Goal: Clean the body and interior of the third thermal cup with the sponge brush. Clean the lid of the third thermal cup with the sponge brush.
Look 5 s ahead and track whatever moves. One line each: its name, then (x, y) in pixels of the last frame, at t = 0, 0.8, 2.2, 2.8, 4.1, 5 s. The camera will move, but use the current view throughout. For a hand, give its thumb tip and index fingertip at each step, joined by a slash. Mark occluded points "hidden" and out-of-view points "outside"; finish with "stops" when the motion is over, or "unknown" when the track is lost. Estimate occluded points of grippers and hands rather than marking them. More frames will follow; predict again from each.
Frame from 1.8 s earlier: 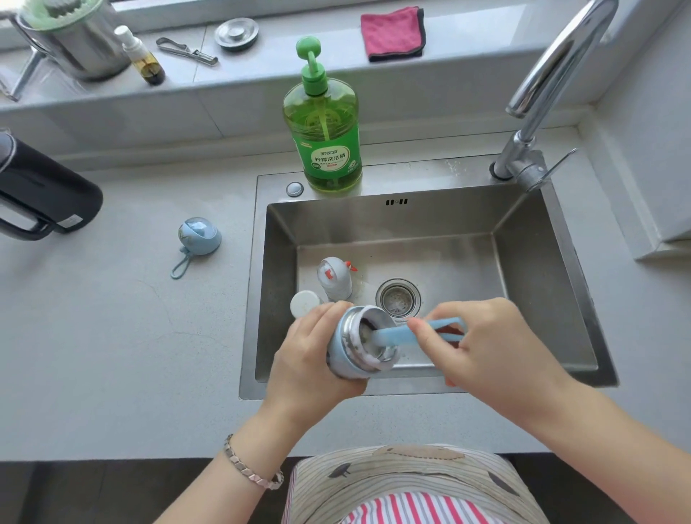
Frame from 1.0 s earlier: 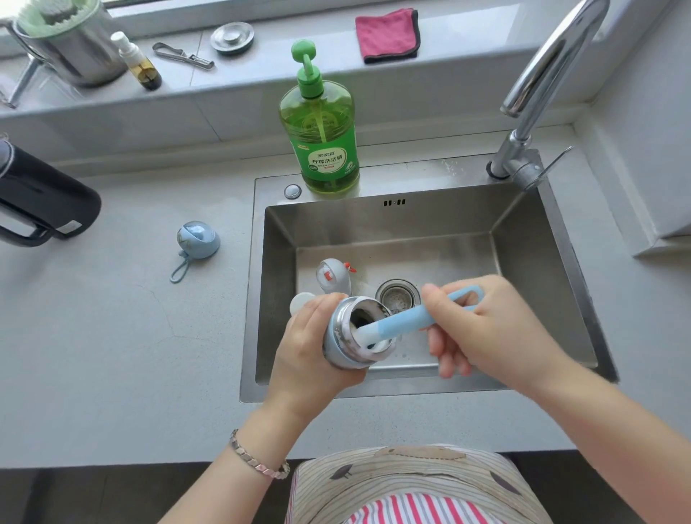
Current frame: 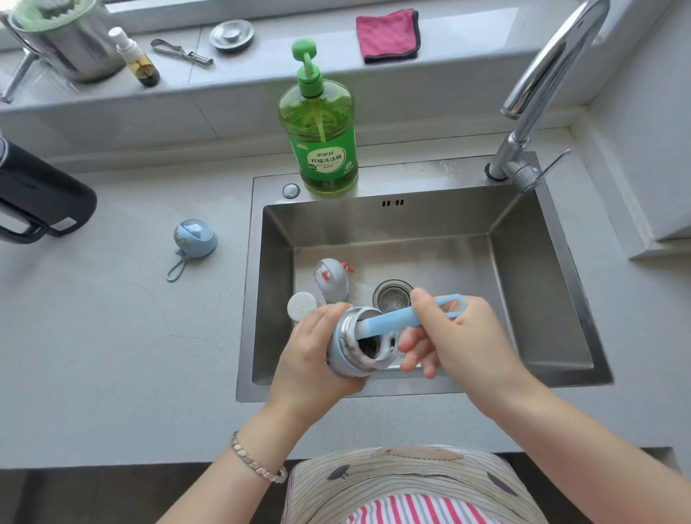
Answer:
light blue steel thermal cup: (360, 341) (360, 308) (365, 327) stops
yellow sponge brush with blue handle: (389, 322) (498, 287) (349, 236) (304, 242) (398, 314) (408, 302)
light blue cup lid with loop strap: (194, 239) (194, 239) (194, 239) (194, 233) (330, 302) (329, 274)
left hand: (371, 369)/(357, 310) (389, 325)/(366, 277) (241, 289)/(231, 266) (204, 244)/(186, 221) (360, 328)/(339, 266) (364, 296)/(331, 258)
right hand: (414, 288)/(403, 326) (555, 278)/(535, 303) (384, 263)/(380, 270) (324, 272)/(320, 276) (419, 340)/(402, 314) (422, 336)/(408, 308)

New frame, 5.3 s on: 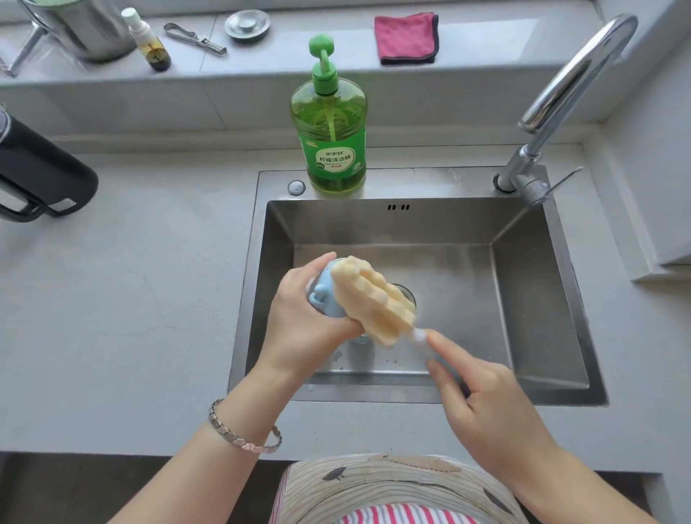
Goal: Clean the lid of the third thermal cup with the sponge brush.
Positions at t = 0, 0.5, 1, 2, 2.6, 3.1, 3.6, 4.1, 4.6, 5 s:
yellow sponge brush with blue handle: (409, 330) (416, 323) (416, 330) (426, 334) (434, 322) (446, 317) (438, 328) (432, 322) (450, 325) (434, 321)
light blue cup lid with loop strap: (327, 290) (334, 290) (337, 270) (341, 287) (349, 285) (360, 294) (360, 312) (359, 310) (367, 299) (358, 304)
left hand: (369, 321)/(344, 253) (370, 319)/(345, 268) (344, 273)/(340, 263) (378, 320)/(344, 256) (378, 324)/(354, 261) (370, 317)/(351, 274) (380, 344)/(359, 281) (377, 342)/(367, 275) (385, 324)/(362, 275) (385, 336)/(369, 267)
right hand: (430, 364)/(412, 328) (437, 364)/(424, 322) (437, 370)/(417, 331) (444, 365)/(425, 346) (452, 358)/(441, 341) (459, 343)/(434, 327) (466, 349)/(447, 318) (449, 336)/(436, 323) (462, 343)/(441, 338) (450, 336)/(432, 330)

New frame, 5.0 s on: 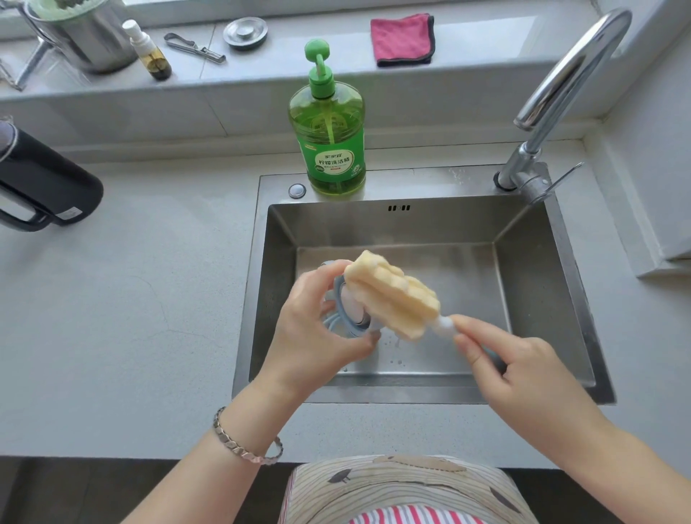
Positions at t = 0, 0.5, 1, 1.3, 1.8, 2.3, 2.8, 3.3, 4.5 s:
yellow sponge brush with blue handle: (432, 320) (429, 317) (436, 324) (440, 328) (441, 323) (433, 342) (424, 316) (418, 351) (541, 225)
light blue cup lid with loop strap: (355, 305) (352, 308) (362, 297) (349, 290) (355, 300) (346, 307) (350, 307) (331, 290) (414, 235)
left hand: (384, 336)/(366, 267) (369, 344)/(353, 272) (390, 338)/(359, 267) (383, 326)/(350, 261) (385, 338)/(356, 268) (372, 342)/(349, 275) (378, 340)/(356, 277) (355, 317)/(324, 260) (430, 262)/(411, 210)
right hand: (448, 334)/(431, 329) (445, 338)/(428, 333) (449, 340)/(426, 331) (451, 353)/(430, 334) (461, 344)/(444, 333) (450, 365)/(438, 355) (442, 339)/(428, 332) (440, 370)/(432, 361) (553, 201)/(553, 183)

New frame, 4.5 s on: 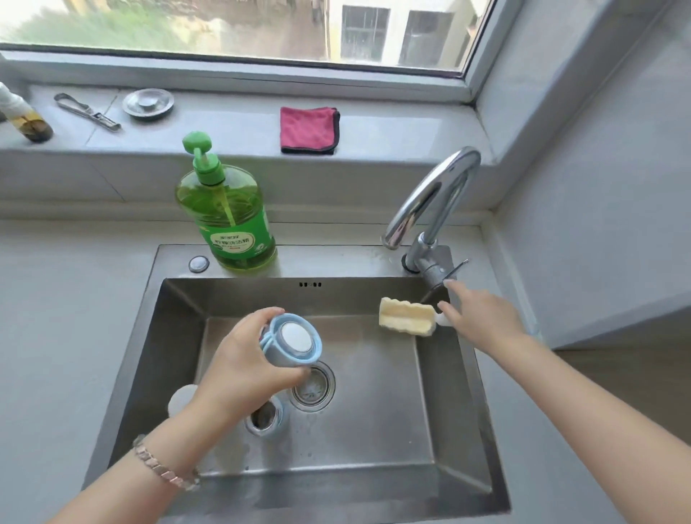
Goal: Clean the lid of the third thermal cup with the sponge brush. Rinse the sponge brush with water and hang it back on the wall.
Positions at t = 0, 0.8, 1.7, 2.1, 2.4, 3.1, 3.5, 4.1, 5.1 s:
yellow sponge brush with blue handle: (434, 319) (447, 295) (387, 358) (366, 339) (369, 346) (353, 315) (366, 325) (384, 341) (375, 313)
light blue cup lid with loop strap: (292, 340) (319, 321) (261, 356) (216, 388) (223, 391) (237, 378) (239, 386) stops
left hand: (307, 373)/(291, 313) (334, 352)/(318, 296) (283, 388)/(259, 331) (242, 420)/(217, 362) (245, 424)/(218, 362) (261, 410)/(241, 359) (262, 418)/(236, 358) stops
right hand: (442, 297)/(445, 277) (457, 274)/(461, 260) (383, 357)/(378, 364) (351, 321)/(346, 320) (338, 328)/(340, 320) (334, 294)/(331, 315) (321, 306)/(319, 270) (322, 271)/(327, 288) (330, 301)/(338, 262)

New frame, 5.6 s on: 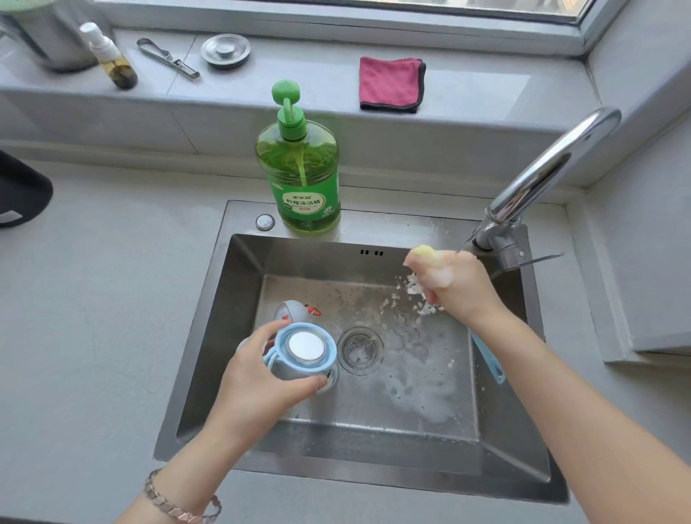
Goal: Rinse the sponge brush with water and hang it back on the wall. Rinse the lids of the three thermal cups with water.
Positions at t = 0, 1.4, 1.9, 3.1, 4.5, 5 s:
yellow sponge brush with blue handle: (459, 308) (623, 339) hidden hidden hidden hidden
light blue cup lid with loop strap: (302, 351) (406, 293) hidden hidden (437, 278) (424, 275)
left hand: (327, 386)/(300, 325) (421, 349)/(417, 248) unknown
right hand: (409, 256)/(428, 294) (564, 326)/(560, 340) unknown

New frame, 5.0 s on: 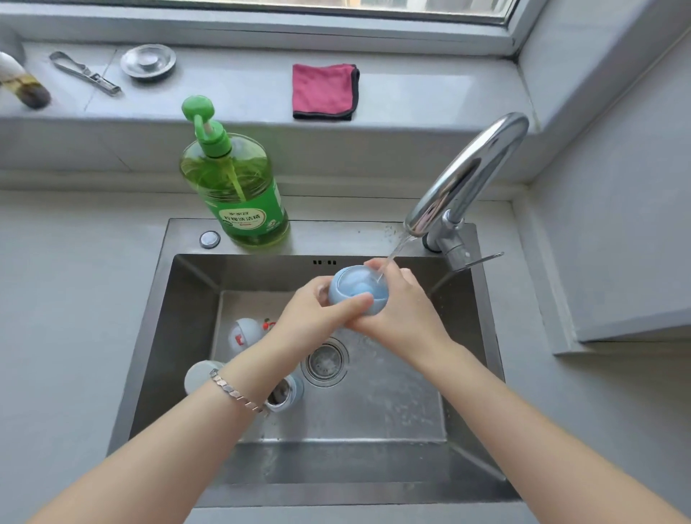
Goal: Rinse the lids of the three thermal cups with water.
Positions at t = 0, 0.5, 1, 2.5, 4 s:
left hand: (379, 299)/(363, 287) (386, 295)/(365, 273) (389, 301)/(361, 275) (327, 299)/(347, 283) (338, 321)/(337, 279)
right hand: (336, 311)/(360, 264) (498, 245)/(474, 274) (495, 258)/(470, 274) (338, 314)/(356, 270) (337, 302)/(367, 271)

